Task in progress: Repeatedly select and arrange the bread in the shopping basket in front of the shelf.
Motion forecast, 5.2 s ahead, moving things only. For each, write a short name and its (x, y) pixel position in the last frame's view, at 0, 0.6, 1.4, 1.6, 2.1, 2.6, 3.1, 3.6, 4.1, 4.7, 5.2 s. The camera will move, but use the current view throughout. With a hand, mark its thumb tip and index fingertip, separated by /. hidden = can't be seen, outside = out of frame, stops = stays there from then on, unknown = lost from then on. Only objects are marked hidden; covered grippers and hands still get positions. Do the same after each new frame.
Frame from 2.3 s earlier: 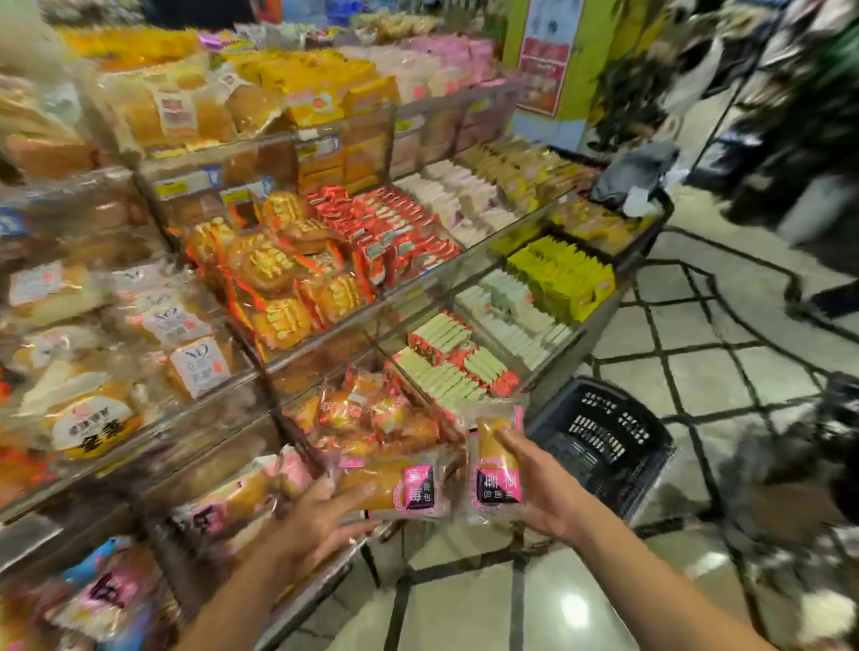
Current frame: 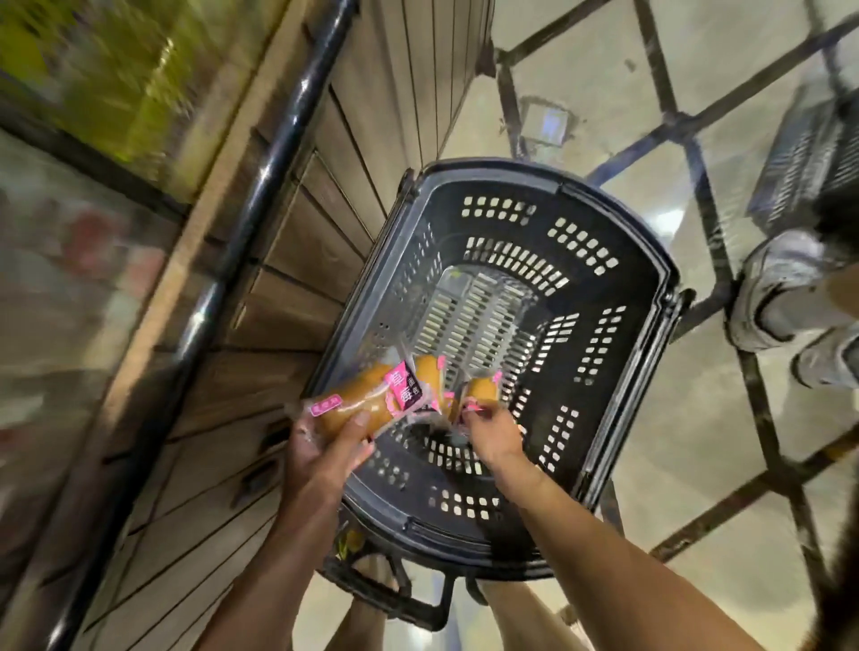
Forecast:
bread in clear wrapper with pink and black label: (481, 396) (485, 371) (485, 371) (485, 371) (485, 371) hidden hidden hidden hidden hidden hidden
bread in clear wrapper with pink and black label: (365, 399) (438, 384) (454, 399) (456, 406) (456, 406) hidden hidden hidden hidden hidden hidden
left hand: (367, 416)/(341, 398) (394, 430)/(364, 380) (365, 445)/(350, 383) (389, 471)/(372, 391) unknown
right hand: (468, 408)/(468, 412) (442, 389)/(434, 393) (458, 423)/(467, 414) (474, 448)/(486, 432) unknown

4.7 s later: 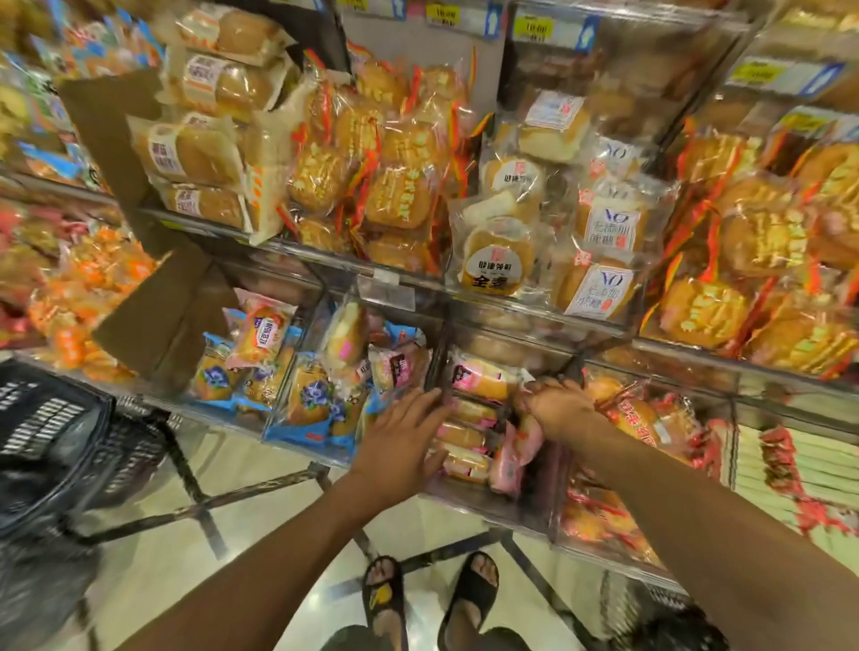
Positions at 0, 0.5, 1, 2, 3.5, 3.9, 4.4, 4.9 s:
red bean bread in orange and pink wrapper: (526, 436) (510, 426) (496, 432) (414, 437) (2, 487) outside outside outside
bread in clear wrapper with pink and black label: (483, 378) (483, 378) (483, 378) (470, 381) (133, 373) outside outside outside
left hand: (446, 450)/(449, 406) (451, 434)/(451, 408) (477, 390)/(506, 432) (425, 422)/(417, 410) (1, 474)/(17, 439) outside outside outside
right hand: (533, 410)/(523, 393) (527, 422)/(519, 402) (503, 468)/(510, 435) (478, 391)/(484, 370) (133, 395)/(116, 379) outside outside outside

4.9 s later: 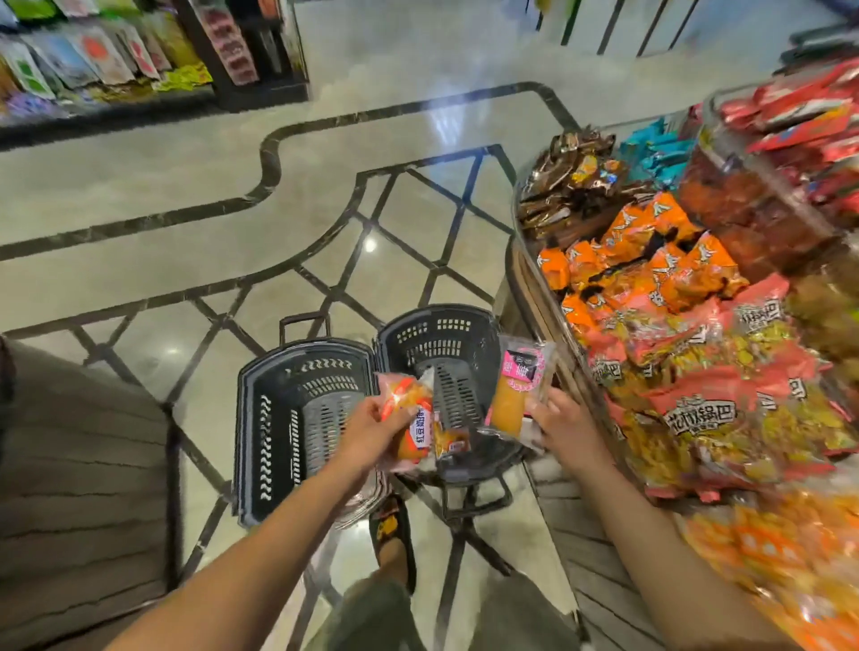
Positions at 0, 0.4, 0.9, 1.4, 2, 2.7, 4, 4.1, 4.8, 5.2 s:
red bean bread in orange and pink wrapper: (409, 419) (424, 402) (436, 428) (430, 424) (430, 424) hidden hidden hidden hidden hidden
bread in clear wrapper with pink and black label: (515, 389) (498, 394) (496, 404) (491, 401) (504, 354) outside hidden hidden hidden outside
left hand: (416, 409)/(405, 405) (433, 396)/(418, 396) (443, 423)/(434, 424) (445, 412)/(436, 409) (457, 333)/(464, 332) outside unknown
right hand: (529, 406)/(523, 406) (494, 390)/(500, 395) (490, 409)/(495, 401) (488, 404)/(489, 399) (505, 356)/(505, 346) outside unknown

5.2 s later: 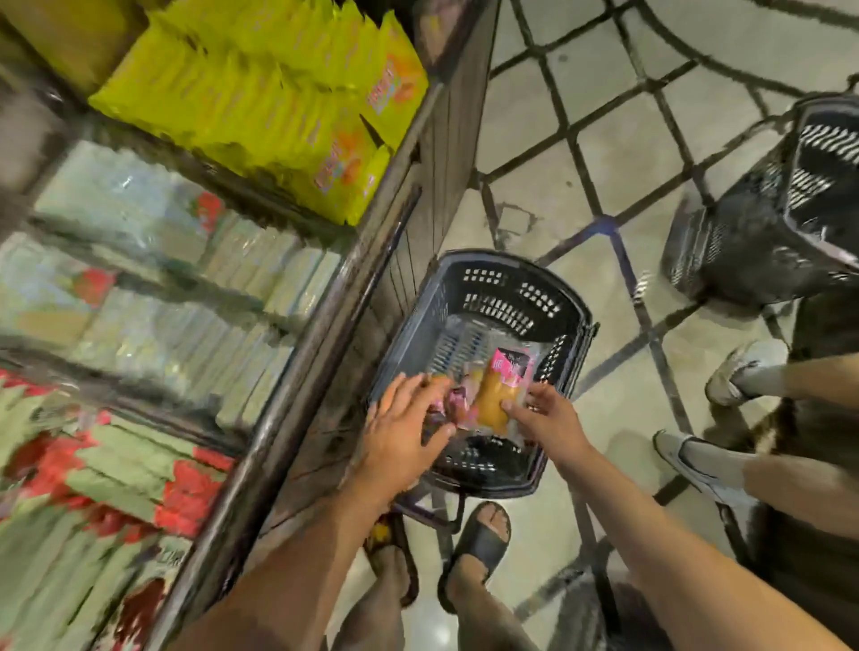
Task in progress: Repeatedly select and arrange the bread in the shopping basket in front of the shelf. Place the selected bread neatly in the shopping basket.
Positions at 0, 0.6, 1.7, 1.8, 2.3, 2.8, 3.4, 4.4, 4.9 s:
bread in clear wrapper with pink and black label: (501, 389) (440, 400) hidden hidden hidden hidden hidden hidden hidden
left hand: (451, 426)/(443, 377) (413, 419)/(407, 388) (482, 380)/(478, 330) (496, 348)/(490, 282) unknown
right hand: (503, 408)/(517, 397) (442, 402)/(453, 399) (512, 352)/(520, 332) (545, 305)/(556, 270) unknown

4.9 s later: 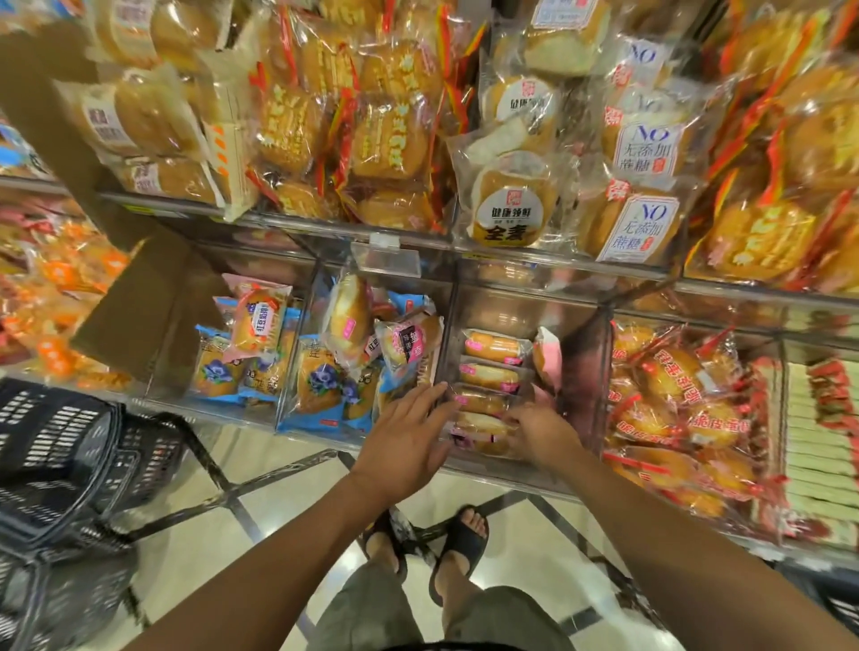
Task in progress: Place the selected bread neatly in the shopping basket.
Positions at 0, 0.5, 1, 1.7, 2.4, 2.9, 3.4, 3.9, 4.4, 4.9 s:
bread in clear wrapper with pink and black label: (481, 431) (512, 398) (452, 405) (418, 423) (412, 403) (287, 433) outside outside outside outside
red bean bread in orange and pink wrapper: (539, 439) (539, 439) (539, 439) (536, 431) (520, 395) (347, 419) outside outside outside outside
left hand: (450, 440)/(453, 403) (512, 431)/(496, 360) (461, 413)/(461, 396) (430, 419)/(432, 410) (416, 411)/(416, 399) (257, 452)/(272, 431) outside outside outside outside
right hand: (502, 438)/(500, 420) (519, 383)/(509, 355) (514, 402)/(515, 400) (532, 416)/(552, 402) (526, 415)/(518, 385) (317, 378)/(350, 366) outside outside outside outside

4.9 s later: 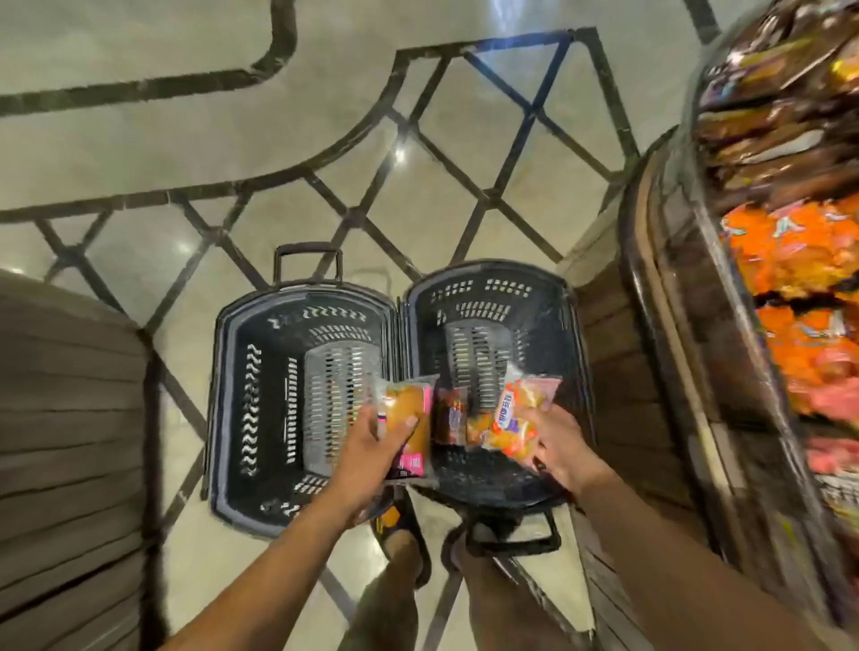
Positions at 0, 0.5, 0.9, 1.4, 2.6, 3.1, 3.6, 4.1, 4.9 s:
bread in clear wrapper with pink and black label: (405, 430) (411, 403) (416, 407) (465, 384) hidden hidden hidden hidden outside
red bean bread in orange and pink wrapper: (518, 416) (482, 421) (487, 414) (513, 414) hidden hidden hidden hidden hidden
left hand: (410, 425)/(403, 426) (415, 396)/(410, 391) (423, 396)/(413, 398) (479, 368)/(462, 367) unknown
right hand: (510, 415)/(511, 409) (486, 428)/(485, 425) (486, 430)/(492, 428) (522, 374)/(522, 353) unknown

